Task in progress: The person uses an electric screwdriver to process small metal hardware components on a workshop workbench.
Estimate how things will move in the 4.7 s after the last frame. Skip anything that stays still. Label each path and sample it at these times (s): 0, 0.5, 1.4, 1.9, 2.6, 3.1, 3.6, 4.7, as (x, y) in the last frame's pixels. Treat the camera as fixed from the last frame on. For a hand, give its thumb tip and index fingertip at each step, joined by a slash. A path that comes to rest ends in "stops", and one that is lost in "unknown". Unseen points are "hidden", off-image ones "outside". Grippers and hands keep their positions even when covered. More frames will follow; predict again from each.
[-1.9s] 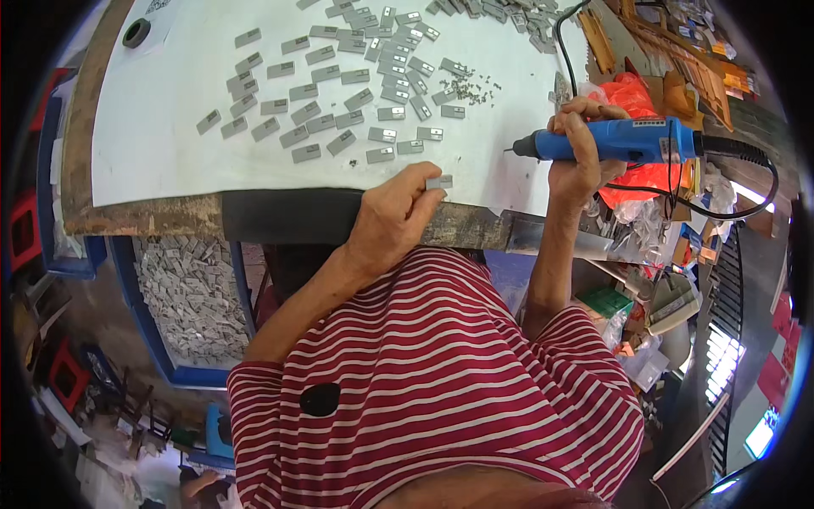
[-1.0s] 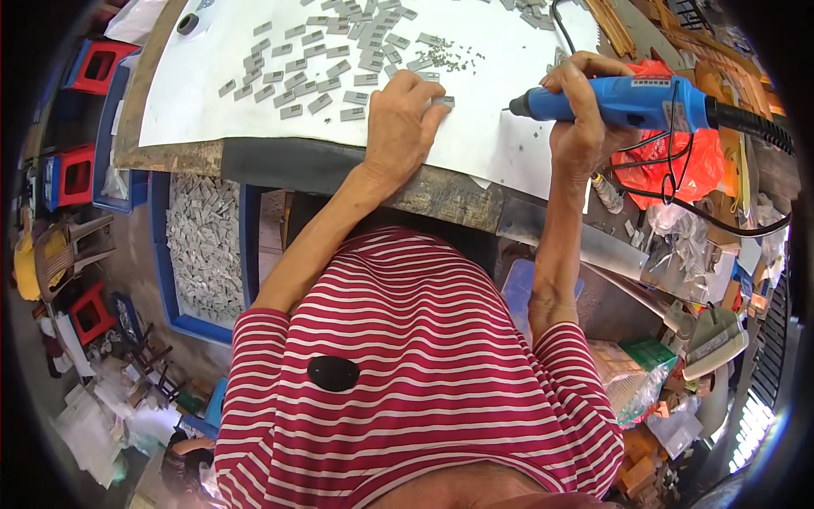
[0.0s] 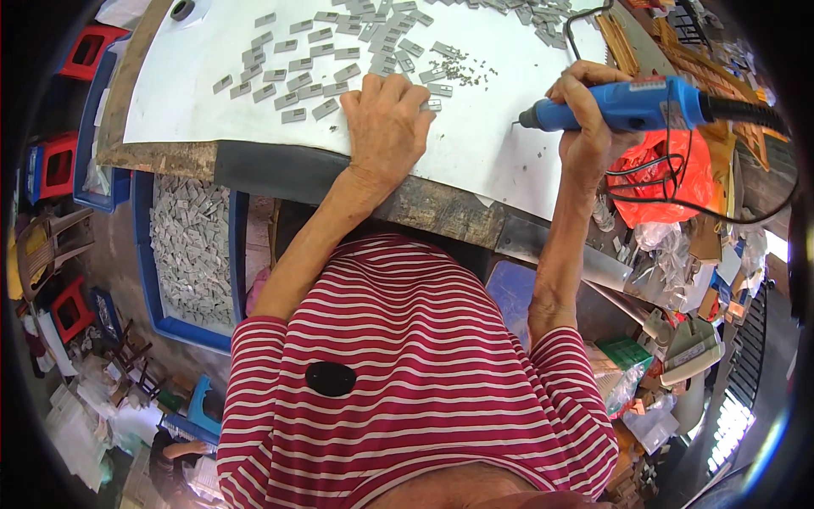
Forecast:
blue electric screwdriver: (619, 107) (618, 76) (623, 108) (625, 121) (620, 118) (612, 118) (610, 117) (591, 99)
left hand: (428, 114)/(426, 100) (425, 116)/(425, 101) (457, 120)/(453, 98) (460, 120)/(454, 106) (456, 121)/(453, 111) (454, 123)/(451, 113) (453, 124)/(450, 114) (424, 112)/(426, 93)
right hand: (569, 81)/(584, 72) (567, 38)/(581, 35) (600, 69)/(609, 55) (605, 82)/(618, 67) (597, 79)/(608, 64) (591, 79)/(604, 64) (591, 83)/(602, 64) (556, 59)/(575, 46)

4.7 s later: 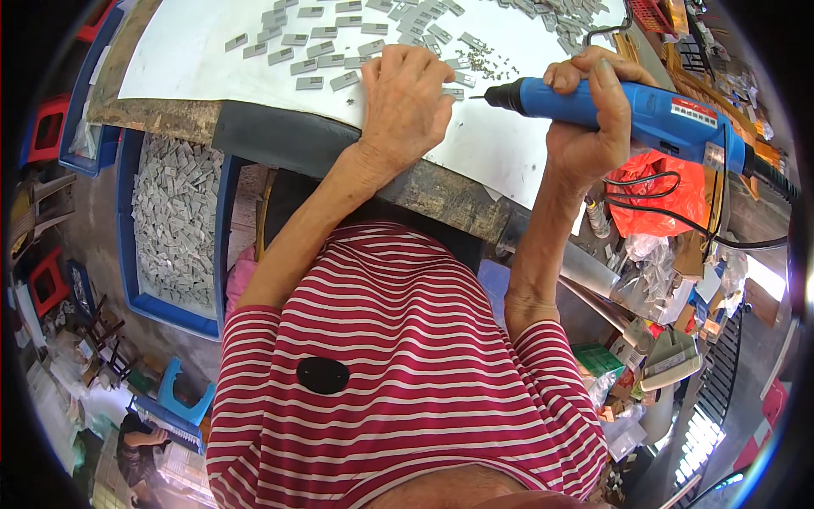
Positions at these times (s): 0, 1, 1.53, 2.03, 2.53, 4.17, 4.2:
blue electric screwdriver: (623, 111) (598, 73) (591, 66) (582, 61) (584, 68) (611, 104) (615, 106)
right hand: (599, 69)/(615, 61) (557, 34)/(566, 29) (542, 32)/(556, 24) (529, 30)/(550, 20) (523, 53)/(539, 27) (562, 77)/(582, 52) (570, 81)/(588, 56)

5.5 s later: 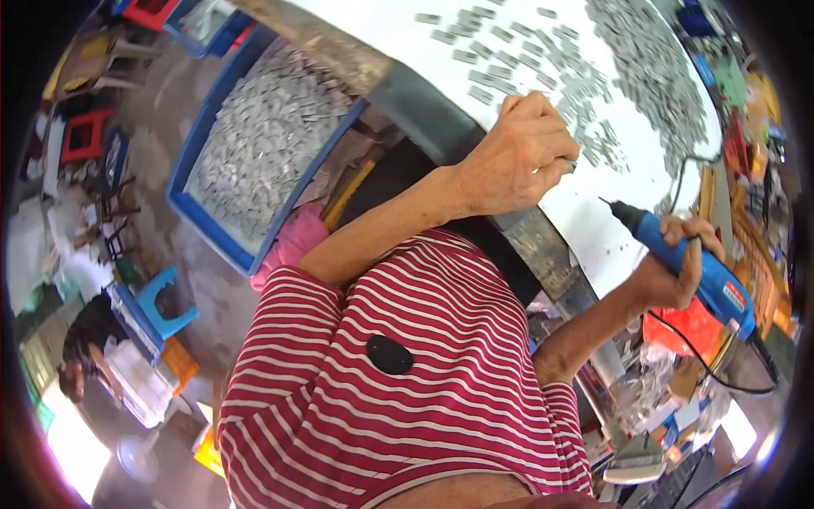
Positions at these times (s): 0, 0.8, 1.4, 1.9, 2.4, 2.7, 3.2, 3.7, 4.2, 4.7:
blue electric screwdriver: (687, 263) (688, 246) (706, 231) (700, 213) (704, 233) (704, 253) stops
left hand: (561, 166)/(566, 160) (285, 96)/(282, 88) (542, 164)/(552, 158) (541, 167)/(552, 163) (572, 180)/(581, 173) (605, 184)/(610, 166) (608, 182)/(608, 168) (608, 179)/(610, 169) stops
right hand: (694, 247)/(707, 236) (681, 213)/(697, 208) (703, 194)/(708, 197) (687, 173)/(696, 176) (706, 198)/(713, 199) (714, 231)/(724, 225) (718, 240)/(725, 235) stops

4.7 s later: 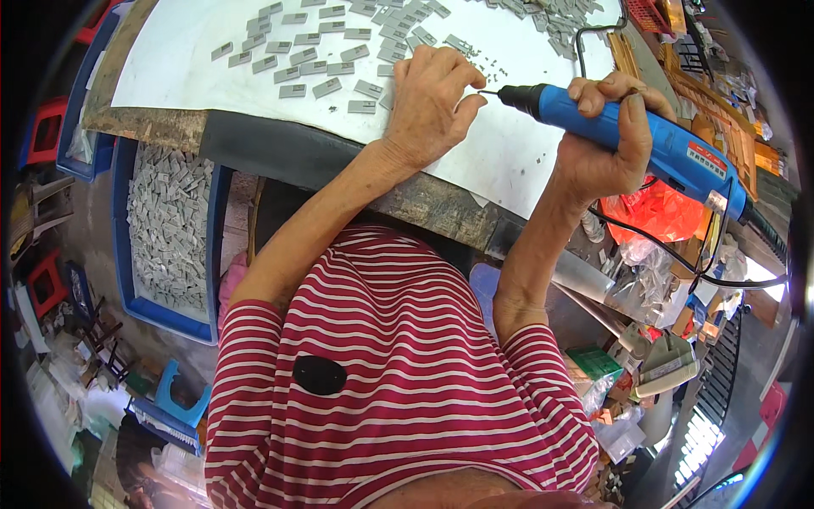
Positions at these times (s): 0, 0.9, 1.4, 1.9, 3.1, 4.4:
blue electric screwdriver: (628, 134) (628, 136) (631, 144) (630, 141) (606, 121) (574, 89)
left hand: (479, 100)/(480, 87) (474, 98)/(474, 90) (477, 99)/(476, 91) (478, 100)/(480, 92) (383, 113)/(390, 94) (422, 107)/(427, 89)
right hand: (633, 102)/(645, 92) (634, 109)/(642, 98) (640, 116)/(647, 103) (638, 114)/(647, 101) (602, 92)/(612, 68) (544, 47)/(552, 33)

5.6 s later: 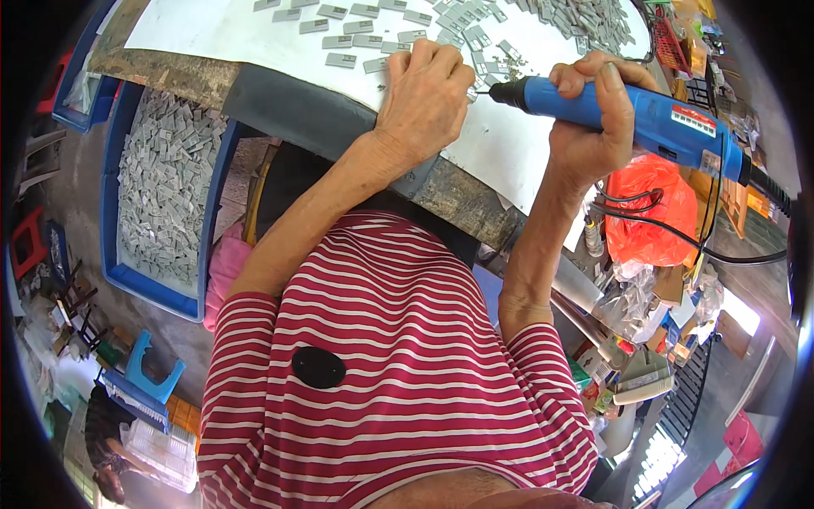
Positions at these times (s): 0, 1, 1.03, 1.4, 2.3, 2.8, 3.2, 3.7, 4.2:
blue electric screwdriver: (626, 115) (612, 99) (613, 99) (609, 79) (606, 83) (596, 68) (595, 67) (631, 141) (645, 157)
left hand: (460, 100)/(467, 83) (462, 96)/(466, 84) (462, 96)/(467, 84) (461, 93)/(469, 84) (464, 94)/(465, 87) (467, 95)/(468, 88) (466, 94)/(467, 87) (464, 102)/(471, 92) (450, 137)/(463, 121)
right hand: (608, 75)/(618, 64) (573, 53)/(587, 48) (571, 52)/(586, 46) (556, 49)/(567, 31) (541, 52)/(564, 31) (517, 46)/(544, 27) (513, 47)/(539, 30) (587, 119)/(628, 85) (624, 136)/(650, 109)

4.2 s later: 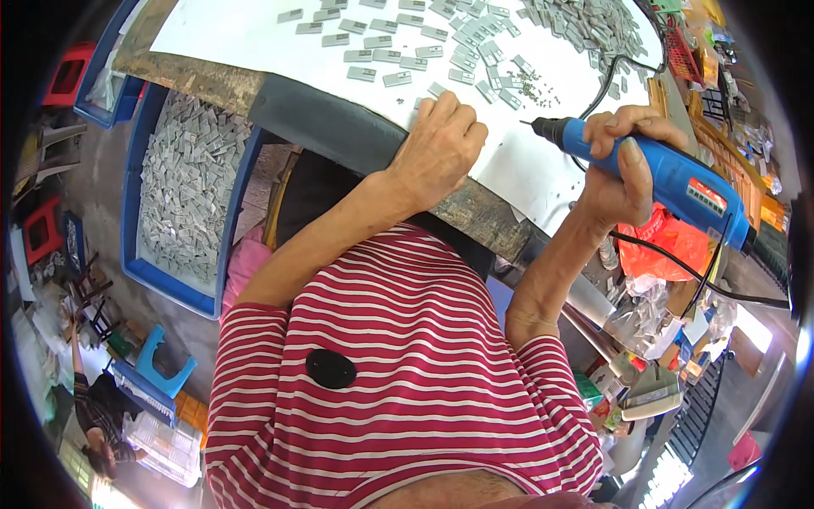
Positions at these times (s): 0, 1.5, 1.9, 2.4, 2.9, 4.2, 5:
small grey metal plate: hidden (431, 108) (453, 80) (470, 92) (486, 104) hidden hidden
left hand: (466, 150)/(479, 134) (428, 116)/(425, 100) (451, 84)/(448, 73) (472, 81)/(477, 72) (478, 104)/(483, 93) (495, 120)/(501, 103) (493, 117)/(495, 108)
right hand: (631, 148)/(655, 120) (645, 132)/(656, 128) (634, 126)/(647, 121) (633, 123)/(647, 120) (635, 121)/(649, 119) (648, 148)/(664, 127) (647, 146)/(663, 125)

